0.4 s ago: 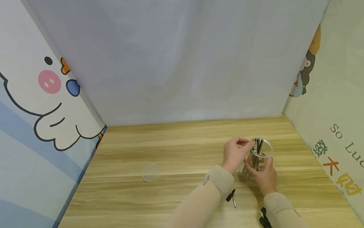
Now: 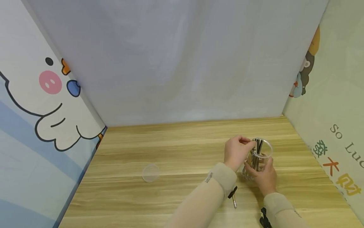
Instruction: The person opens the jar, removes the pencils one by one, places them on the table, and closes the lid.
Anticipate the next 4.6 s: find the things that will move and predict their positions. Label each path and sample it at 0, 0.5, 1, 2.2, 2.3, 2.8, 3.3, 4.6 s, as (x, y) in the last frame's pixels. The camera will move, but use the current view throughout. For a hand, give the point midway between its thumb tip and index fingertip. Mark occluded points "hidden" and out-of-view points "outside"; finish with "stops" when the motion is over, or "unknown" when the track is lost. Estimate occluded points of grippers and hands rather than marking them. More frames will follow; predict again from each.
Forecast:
gold pencil: hidden hidden (255, 153) (253, 148) (252, 147) (247, 141) (238, 138) (212, 155)
left hand: (247, 141) (248, 139) (247, 135) (238, 123) (236, 122) (224, 117) (212, 116) (193, 130)

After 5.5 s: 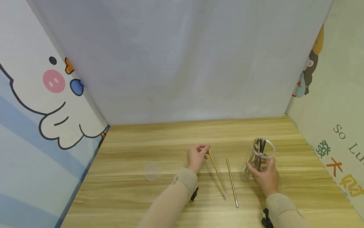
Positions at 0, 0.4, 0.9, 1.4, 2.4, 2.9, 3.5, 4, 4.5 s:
gold pencil: (217, 172) (219, 177) (221, 181) (223, 185) (226, 183) stops
left hand: (206, 144) (211, 148) (215, 152) (216, 155) (220, 159) stops

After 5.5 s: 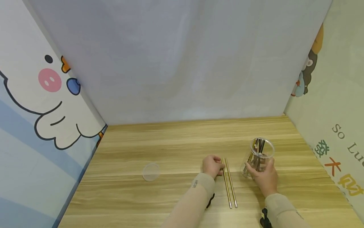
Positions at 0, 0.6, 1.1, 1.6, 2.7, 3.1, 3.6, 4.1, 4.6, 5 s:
gold pencil: (226, 183) (227, 190) stops
left hand: (219, 161) (218, 158) (218, 146) (228, 143) (248, 143) (251, 144) (251, 146) (251, 145) (246, 134) (246, 132)

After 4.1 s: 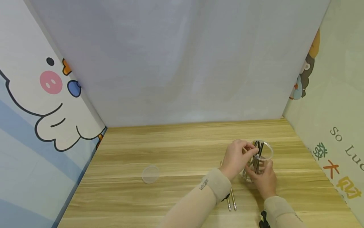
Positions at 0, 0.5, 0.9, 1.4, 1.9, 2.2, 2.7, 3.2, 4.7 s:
black pencil: (256, 158) (255, 154) (255, 155) (253, 151) (251, 139) (247, 137) (237, 134) (227, 143) (220, 178)
left hand: (250, 147) (245, 136) (245, 134) (240, 130) (239, 133) (236, 130) (223, 120) (212, 121) (213, 154)

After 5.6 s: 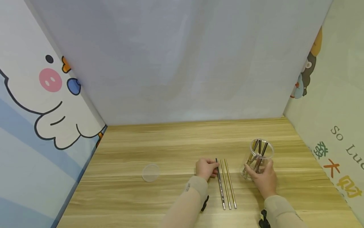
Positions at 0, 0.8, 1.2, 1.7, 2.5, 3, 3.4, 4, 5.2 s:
black pencil: (220, 184) (220, 183) (220, 184) (220, 183) (220, 183) (205, 204) stops
left hand: (215, 161) (215, 162) (215, 162) (215, 163) (213, 161) (215, 153) (225, 146) (246, 146) (257, 155)

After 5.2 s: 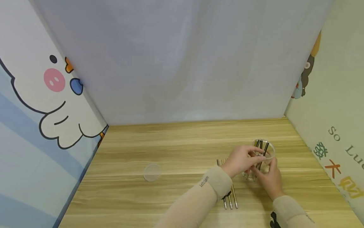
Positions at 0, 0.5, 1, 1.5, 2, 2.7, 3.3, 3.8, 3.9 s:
black pencil: hidden hidden hidden hidden hidden (256, 158) (256, 156) (255, 149) (255, 149)
left hand: (258, 153) (257, 155) (254, 154) (257, 154) (256, 152) (252, 145) (253, 143) (249, 136) (248, 134)

